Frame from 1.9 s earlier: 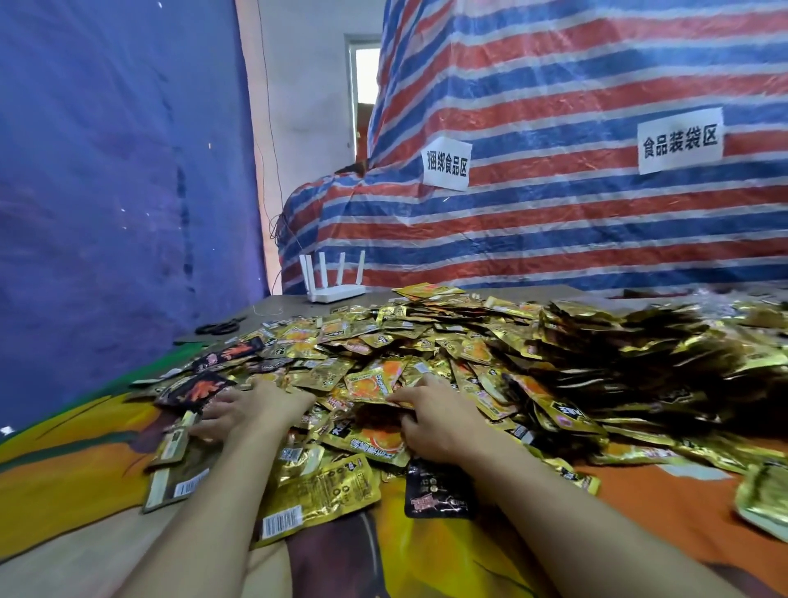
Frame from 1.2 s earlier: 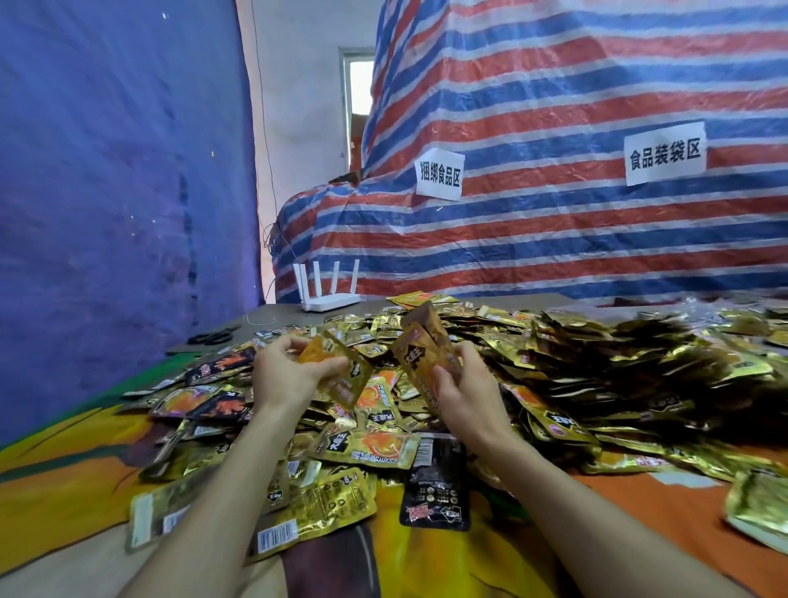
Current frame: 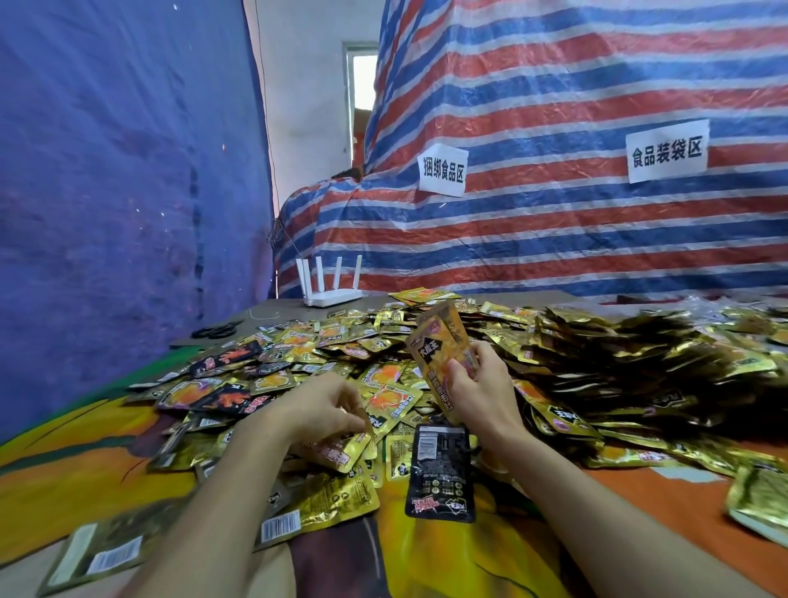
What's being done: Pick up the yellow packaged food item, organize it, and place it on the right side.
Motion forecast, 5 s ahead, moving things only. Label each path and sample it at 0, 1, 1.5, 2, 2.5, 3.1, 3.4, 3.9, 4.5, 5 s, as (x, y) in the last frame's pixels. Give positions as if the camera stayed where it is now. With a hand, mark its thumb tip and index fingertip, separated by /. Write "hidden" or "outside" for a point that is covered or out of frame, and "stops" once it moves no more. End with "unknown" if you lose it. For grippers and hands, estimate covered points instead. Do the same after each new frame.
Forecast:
stack of yellow snack packets: (443, 354) (400, 363) (415, 379) (416, 395) (437, 388) (444, 396) (441, 396) (433, 391) (411, 395) (403, 401)
yellow rubber band: hidden hidden hidden hidden hidden hidden hidden outside (677, 388) (427, 389)
left hand: (369, 422)/(366, 420) (385, 326)/(368, 321) (432, 379)/(418, 348) (445, 403)/(437, 372) (461, 410)/(454, 388) (463, 419)/(465, 412) (463, 418)/(465, 406) (456, 413)/(451, 403) (443, 393)/(446, 375) (426, 391)/(426, 391)
right hand: (450, 356)/(450, 350) (421, 355)/(419, 349) (426, 363)/(408, 363) (443, 323)/(409, 348) (446, 327)/(437, 344) outside outside outside (706, 373)/(711, 384) (423, 374)/(430, 387)

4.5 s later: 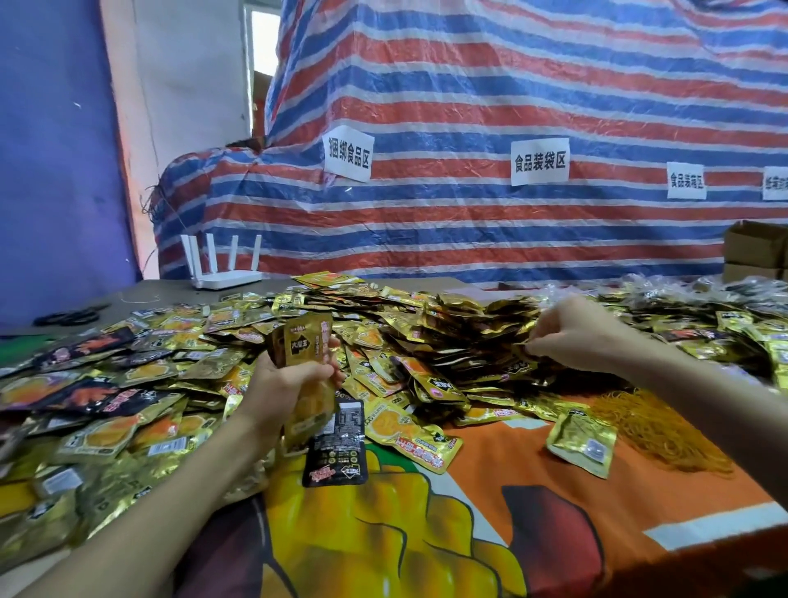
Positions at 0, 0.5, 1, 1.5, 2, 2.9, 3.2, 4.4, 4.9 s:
stack of yellow snack packets: (304, 376) (297, 382) (295, 392) (289, 385) (272, 356) (322, 341) (440, 257) hidden hidden
yellow rubber band: (522, 358) (321, 370) (337, 375) (341, 360) (281, 354) hidden hidden hidden hidden
left hand: (335, 372)/(339, 355) (320, 371)/(321, 371) (326, 376)/(340, 359) (319, 368)/(332, 357) (267, 327)/(293, 322) (328, 332)/(348, 353) (315, 342)/(338, 341) (306, 400)/(258, 368) (285, 405)/(243, 365)
right hand: (541, 345)/(544, 353) (317, 356)/(323, 367) (356, 366)/(356, 377) (352, 347)/(341, 309) (273, 394)/(295, 338) (314, 383)/(326, 328) (425, 270)/(448, 260) (330, 391)/(360, 368) (333, 401)/(346, 386)

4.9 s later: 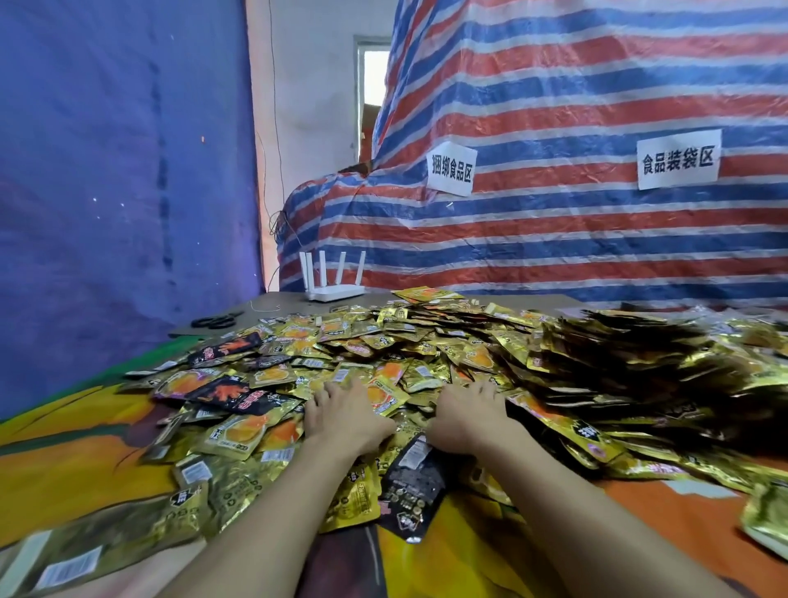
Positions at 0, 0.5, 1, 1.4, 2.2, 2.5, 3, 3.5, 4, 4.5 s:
stack of yellow and black snack packets: hidden hidden (448, 349) (432, 367) (427, 348) (422, 366) (415, 377) (423, 368) (432, 374) (424, 376)
left hand: (390, 422)/(351, 376) (359, 404)/(358, 377) (353, 348)/(361, 361) (387, 352)/(368, 345) (433, 381)/(431, 342) (441, 398)/(422, 349) (439, 409)/(451, 398) (453, 398)/(443, 370) (459, 409)/(451, 389) (452, 413)/(446, 393)
right hand: (441, 424)/(454, 410) (459, 411)/(452, 410) (469, 339)/(456, 355) (464, 326)/(447, 334) (448, 333)/(438, 313) (447, 344)/(423, 346) (430, 369)/(396, 370) (449, 374)/(440, 333) (751, 428)/(766, 430) outside

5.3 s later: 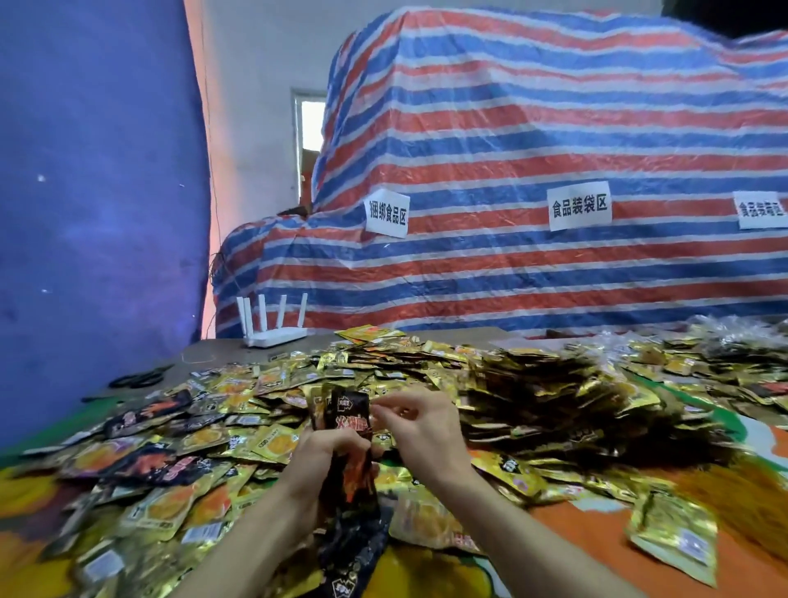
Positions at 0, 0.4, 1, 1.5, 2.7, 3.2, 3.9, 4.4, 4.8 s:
stack of yellow and black snack packets: (345, 444) (335, 448) (320, 453) (324, 468) (344, 424) (349, 438) (458, 333) (495, 352) (506, 349)
yellow rubber band: (374, 413) (369, 427) (375, 421) (400, 424) (357, 417) hidden hidden hidden hidden
left hand: (375, 459)/(381, 448) (362, 448)/(371, 443) (346, 435)/(367, 408) (348, 456)/(366, 436) (354, 397)/(390, 415) (364, 405)/(396, 423) (317, 395)/(328, 404) (306, 399)/(313, 404) (291, 433)/(232, 394)
right hand: (375, 406)/(371, 403) (374, 426)/(370, 417) (379, 419)/(378, 419) (394, 415)/(381, 379) (332, 460)/(347, 399) (346, 448)/(366, 404) (439, 350)/(463, 328) (483, 366)/(508, 352) (338, 413)/(348, 366)

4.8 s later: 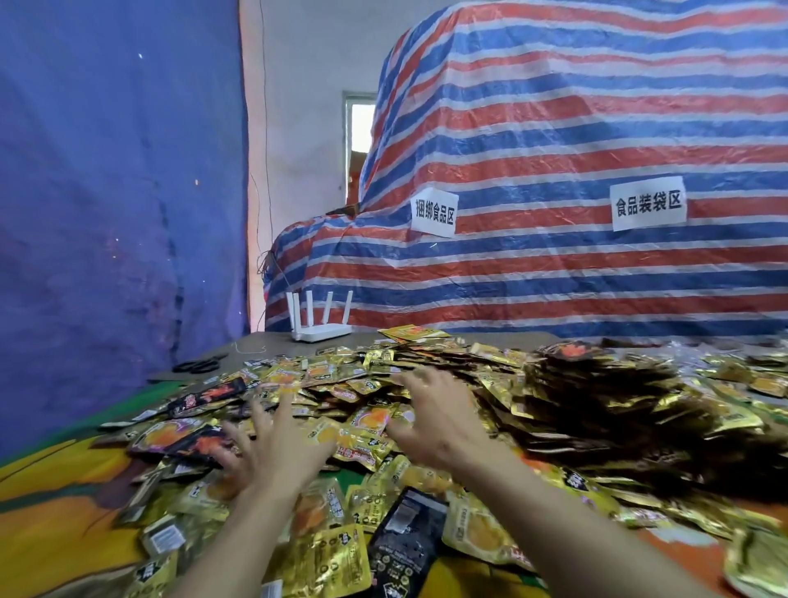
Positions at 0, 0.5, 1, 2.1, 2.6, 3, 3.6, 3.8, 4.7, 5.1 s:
stack of gold snack packets: hidden hidden hidden hidden (412, 378) (413, 397) (414, 444) (395, 406) (380, 407) (389, 421)
left hand: (340, 427)/(284, 384) (325, 461)/(301, 435) (312, 436)/(316, 431) (308, 417)/(302, 415) (306, 365)/(312, 375) (363, 396)/(381, 400) (415, 461)/(410, 445) (386, 417)/(378, 402) (387, 422)/(382, 403) (398, 449)/(384, 399)
right hand: (389, 410)/(399, 363) (369, 462)/(381, 436) (390, 453)/(388, 448) (417, 423)/(411, 430) (413, 378)/(407, 365) (405, 390)/(414, 377) (436, 409)/(434, 395) (437, 416)/(452, 400) (401, 417)/(385, 401) (407, 389)/(383, 406)

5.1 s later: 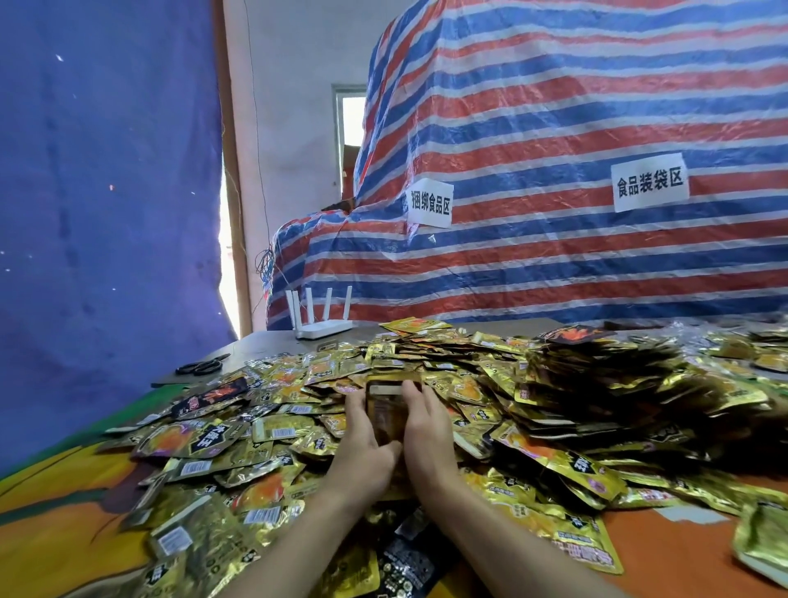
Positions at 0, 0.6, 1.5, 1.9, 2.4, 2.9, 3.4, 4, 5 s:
stack of gold snack packets: (392, 413) (355, 397) (417, 428) (424, 431) (418, 430) (405, 414) (380, 411) (377, 418) (345, 409)
yellow rubber band: hidden hidden hidden hidden hidden (600, 378) (411, 420) (422, 441) (402, 426)
left hand: (402, 441)/(385, 391) (395, 416)/(393, 397) (444, 473)/(437, 445) (438, 483)/(442, 449) (428, 480)/(433, 452) (435, 465)/(436, 449) (418, 440)/(422, 431) (404, 432)/(426, 404) (369, 406)/(387, 401)
right hand: (408, 381)/(385, 399) (434, 361)/(379, 387) (483, 406)/(472, 394) outside outside (644, 374)/(625, 396) (408, 410)/(411, 408) (419, 432)/(402, 436) (399, 442)/(410, 400)

